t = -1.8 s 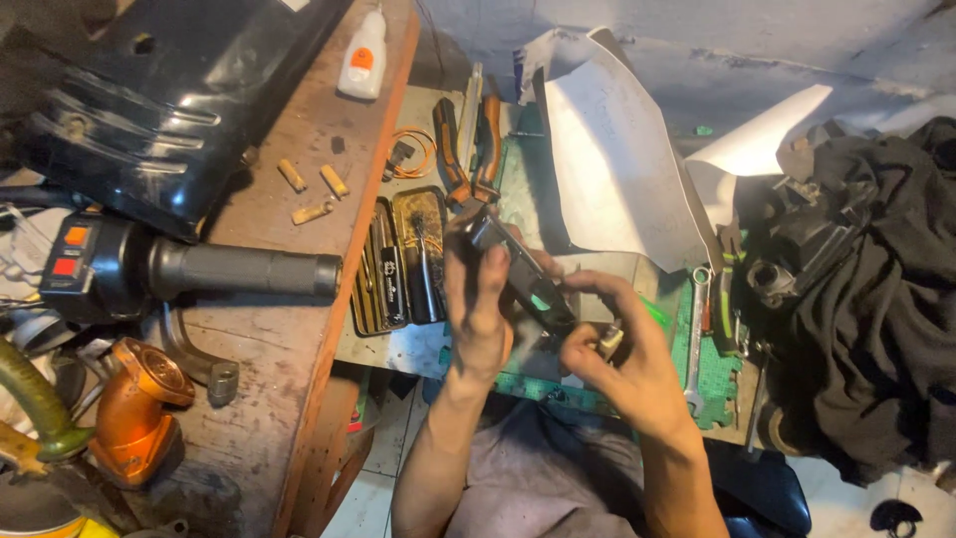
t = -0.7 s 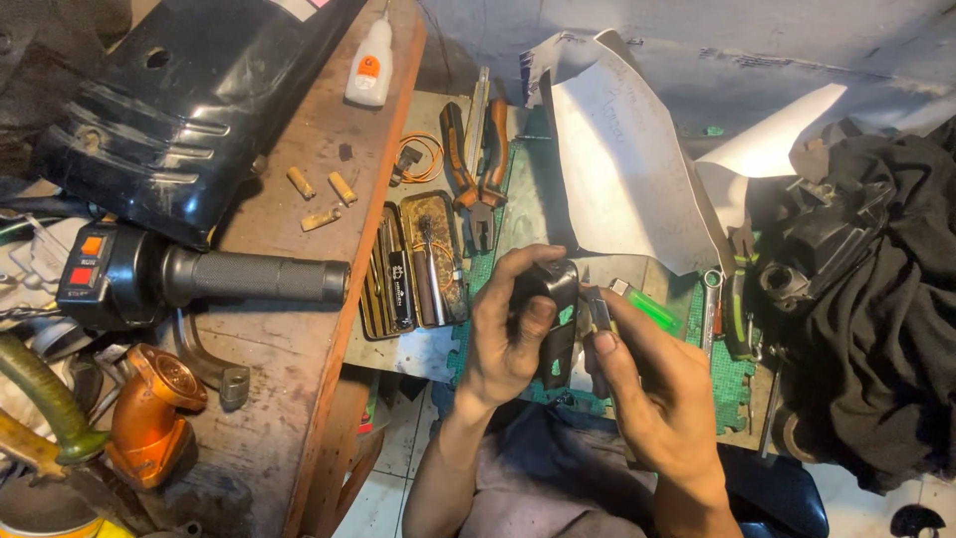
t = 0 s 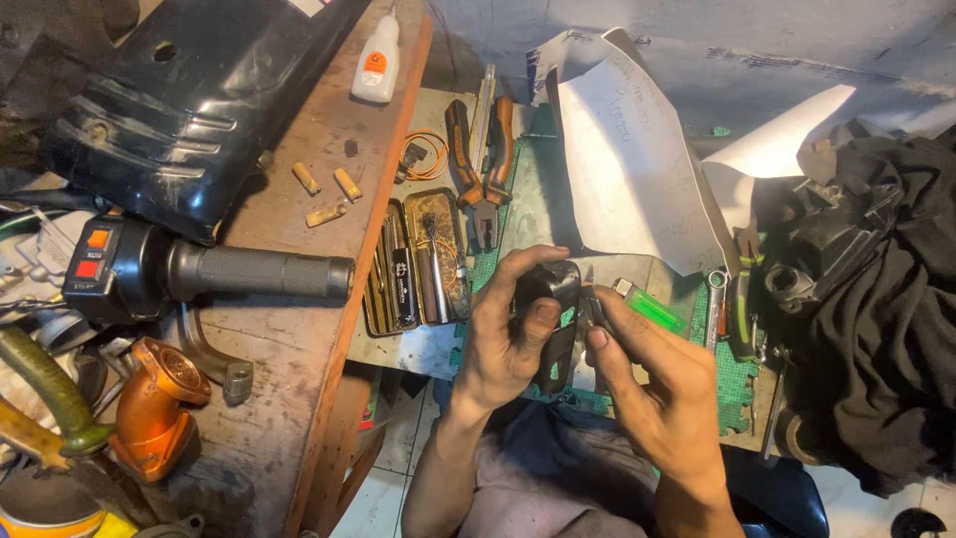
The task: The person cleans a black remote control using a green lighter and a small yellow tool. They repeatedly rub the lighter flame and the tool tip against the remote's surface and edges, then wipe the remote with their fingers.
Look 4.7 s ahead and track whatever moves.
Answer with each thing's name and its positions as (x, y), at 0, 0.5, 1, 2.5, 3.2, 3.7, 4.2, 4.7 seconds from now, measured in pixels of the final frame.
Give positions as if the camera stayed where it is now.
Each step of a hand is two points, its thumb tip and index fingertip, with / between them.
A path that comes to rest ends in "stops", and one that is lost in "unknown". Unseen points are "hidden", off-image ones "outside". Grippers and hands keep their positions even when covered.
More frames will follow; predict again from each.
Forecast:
black remote-like block with PRO lettering: (554, 314) (524, 311) (526, 291) (522, 283) (514, 272) (508, 265) stops
small yellow utility knife: (596, 329) (592, 338) (572, 336) (564, 333) (559, 339) stops
left hand: (553, 307)/(558, 254) (493, 267)/(533, 236) (512, 268)/(515, 220) (509, 260)/(502, 212) (497, 246)/(494, 202) (486, 234)/(490, 195) (496, 233)/(493, 195) (504, 237)/(494, 193)
right hand: (593, 336)/(596, 286) (589, 344)/(584, 297) (570, 349)/(567, 296) (559, 347)/(560, 292) (555, 356)/(556, 301) stops

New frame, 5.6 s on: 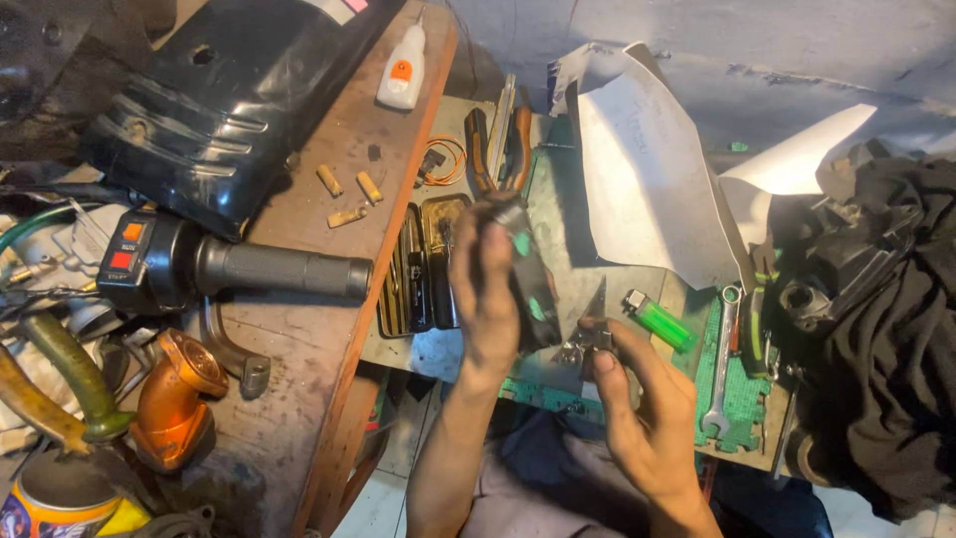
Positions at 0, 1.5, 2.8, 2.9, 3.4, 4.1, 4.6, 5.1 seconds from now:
black remote-like block with PRO lettering: (526, 275) (528, 361) (481, 326) (489, 325) (548, 324) (621, 355) (580, 294) (518, 260)
small yellow utility knife: (603, 347) (585, 367) (664, 365) (660, 361) (641, 368) (659, 366) (669, 354) (585, 344)
left hand: (492, 236)/(514, 211) (541, 399)/(518, 337) (424, 333)/(442, 282) (440, 326)/(456, 282) (540, 317)/(555, 263) (614, 345)/(611, 311) (546, 345)/(561, 267) (507, 238)/(537, 251)
right hand: (600, 354)/(596, 323) (584, 379)/(591, 337) (635, 350)/(625, 341) (616, 337)/(621, 332) (627, 379)/(656, 344) (575, 370)/(631, 305) (629, 339)/(661, 296) (587, 346)/(584, 311)

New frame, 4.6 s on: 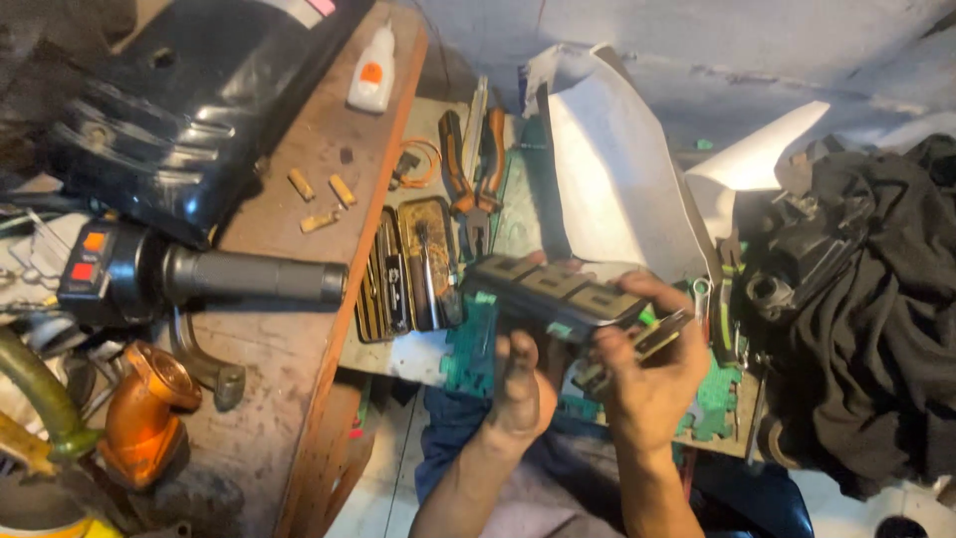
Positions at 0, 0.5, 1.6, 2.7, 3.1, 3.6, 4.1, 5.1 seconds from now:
black remote-like block with PRO lettering: (553, 293) (493, 263) (506, 266) (503, 268) (498, 268) (486, 272) (481, 268) (477, 263)
small yellow utility knife: (639, 347) (560, 341) (550, 330) (546, 334) (543, 337) stops
left hand: (521, 344)/(535, 268) (480, 242)/(511, 253) (506, 271)/(503, 235) (502, 272)/(495, 229) (495, 274)/(494, 244) (468, 265)/(481, 242) (452, 261)/(488, 247) (483, 258)/(515, 276)
right hand: (601, 333)/(630, 291) (562, 343)/(557, 309) (549, 337)/(555, 309) (544, 343)/(548, 310) stops

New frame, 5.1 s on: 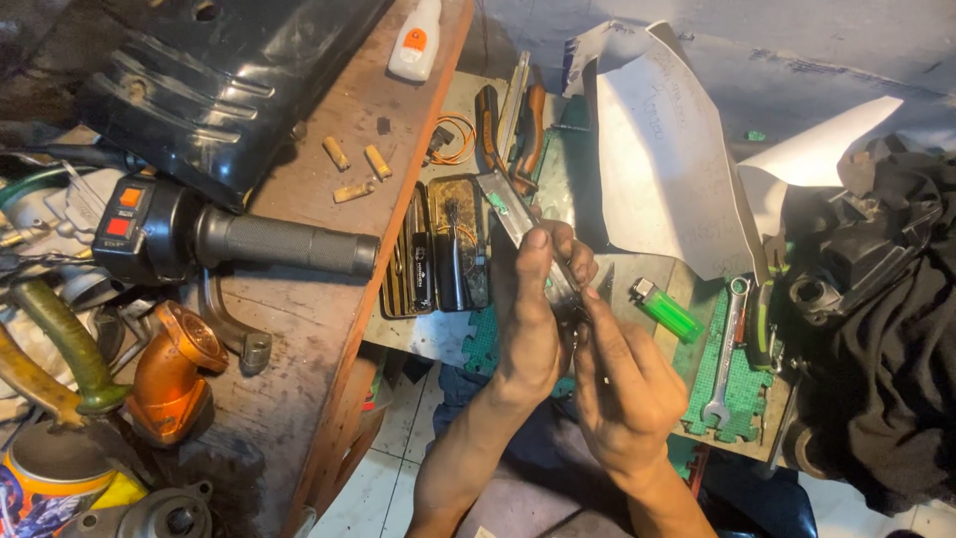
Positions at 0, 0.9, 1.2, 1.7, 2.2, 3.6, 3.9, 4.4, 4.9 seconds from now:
black remote-like block with PRO lettering: (526, 239) (531, 243) (537, 243) (548, 221) (552, 228) (543, 228) (567, 250) (557, 267) (555, 272)
small yellow utility knife: (586, 329) (590, 330) (593, 331) (613, 327) (614, 324) (662, 338) (661, 342) (662, 340) (670, 344)
left hand: (534, 234)/(564, 257) (530, 220)/(551, 233) (523, 219)/(552, 243) (578, 259)/(574, 260) (574, 251)/(575, 262) (527, 226)/(544, 220) (532, 253)/(568, 249) (546, 278)/(575, 257) (538, 286)/(579, 275)
right hand: (584, 333)/(594, 291) (585, 332)/(595, 289) (589, 331)/(599, 287) (604, 319)/(613, 274) (607, 325)/(617, 278) (654, 335)/(663, 305) (599, 314)/(653, 291) (631, 302)/(642, 290) (633, 306)/(649, 307)

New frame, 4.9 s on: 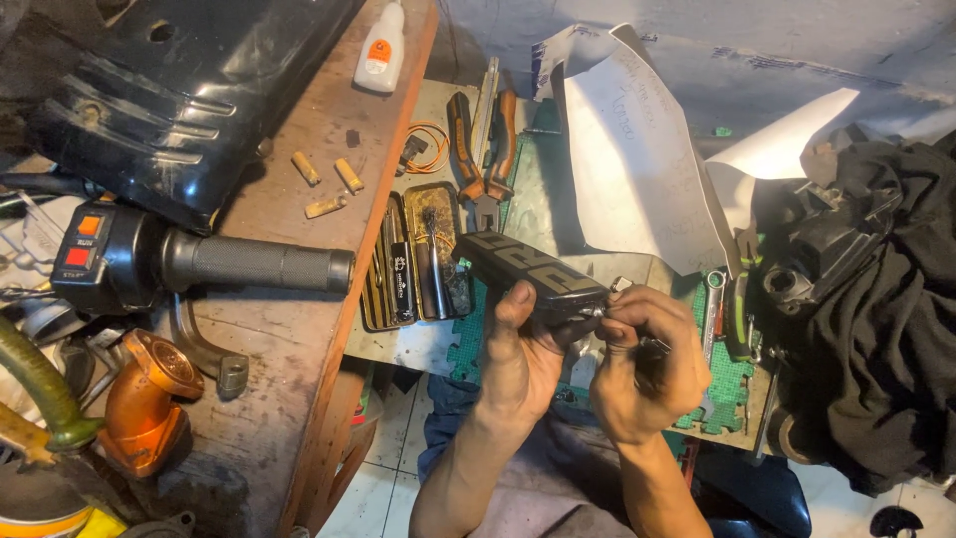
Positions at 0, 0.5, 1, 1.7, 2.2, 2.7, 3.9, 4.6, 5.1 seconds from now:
black remote-like block with PRO lettering: (532, 276) (530, 272) (511, 273) (514, 279) (520, 282) (507, 268) (554, 262) (531, 257) (518, 286)
small yellow utility knife: (645, 345) (637, 341) (628, 349) (629, 327) (626, 324) (658, 342) (627, 351) (637, 320) (561, 282)
left hand: (515, 292)/(556, 278) (507, 293)/(543, 279) (550, 300)/(529, 261) (547, 291)/(503, 246) (570, 298)/(537, 259) (519, 286)/(505, 235) (557, 261)/(566, 250) (544, 258)/(544, 249) (484, 280)/(548, 283)
right hand: (608, 309)/(624, 309) (597, 312)/(617, 308) (601, 308)/(606, 291) (592, 302)/(603, 293) (589, 307)/(609, 287) (626, 322)/(636, 309) (589, 321)/(599, 312) (602, 300)/(646, 245) (556, 290)/(603, 212)

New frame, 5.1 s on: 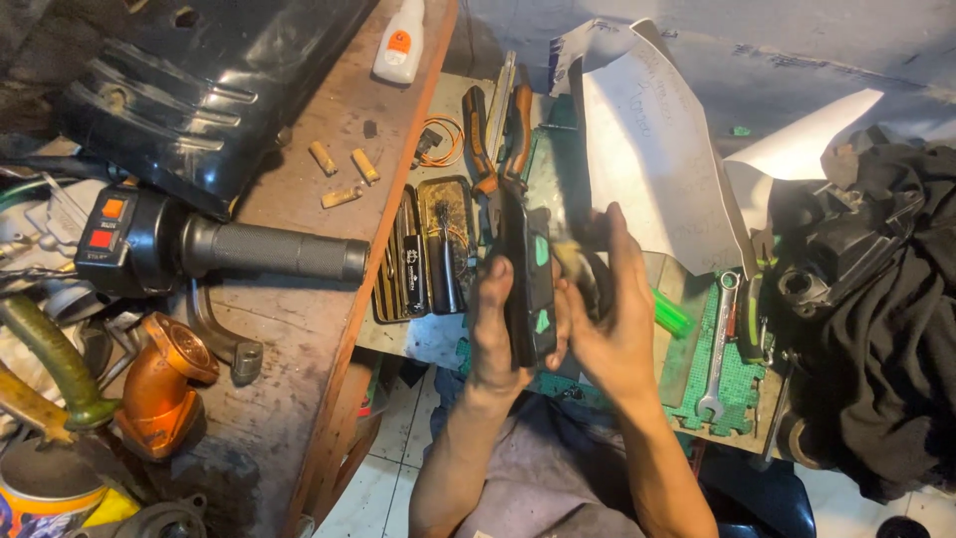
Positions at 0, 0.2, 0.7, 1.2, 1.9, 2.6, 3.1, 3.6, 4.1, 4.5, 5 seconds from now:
black remote-like block with PRO lettering: (526, 276) (515, 273) (498, 241) (491, 254) (499, 269) (528, 279) (536, 262) (516, 255) (547, 260) (555, 280) (588, 285)
small yellow utility knife: (575, 269) (561, 249) (561, 249) (561, 249) (561, 249) (561, 249) (561, 249) (561, 249) hidden hidden hidden
green lighter: (665, 312) (647, 307) (623, 338) (621, 350) (606, 332) (657, 301) (627, 315) (636, 291) (631, 311) (643, 299) (672, 294)
left hand: (492, 270)/(556, 275) (481, 261)/(543, 267) (458, 230)/(507, 202) (478, 254)/(504, 220) (520, 283)/(485, 223) (525, 281)/(567, 265) (507, 249)/(549, 255) (523, 233)/(528, 218) (523, 242)/(548, 221) (523, 245)/(553, 239) (548, 261)/(583, 250)
right hand: (564, 281)/(615, 203) (630, 319)/(637, 284) (618, 328)/(617, 294) (638, 330)/(632, 317) (621, 302)/(615, 302) (612, 302)/(612, 308) (577, 323)/(590, 299) (610, 280)/(607, 265) (608, 306)/(624, 272) (630, 293)/(638, 268) (587, 323)/(625, 242)

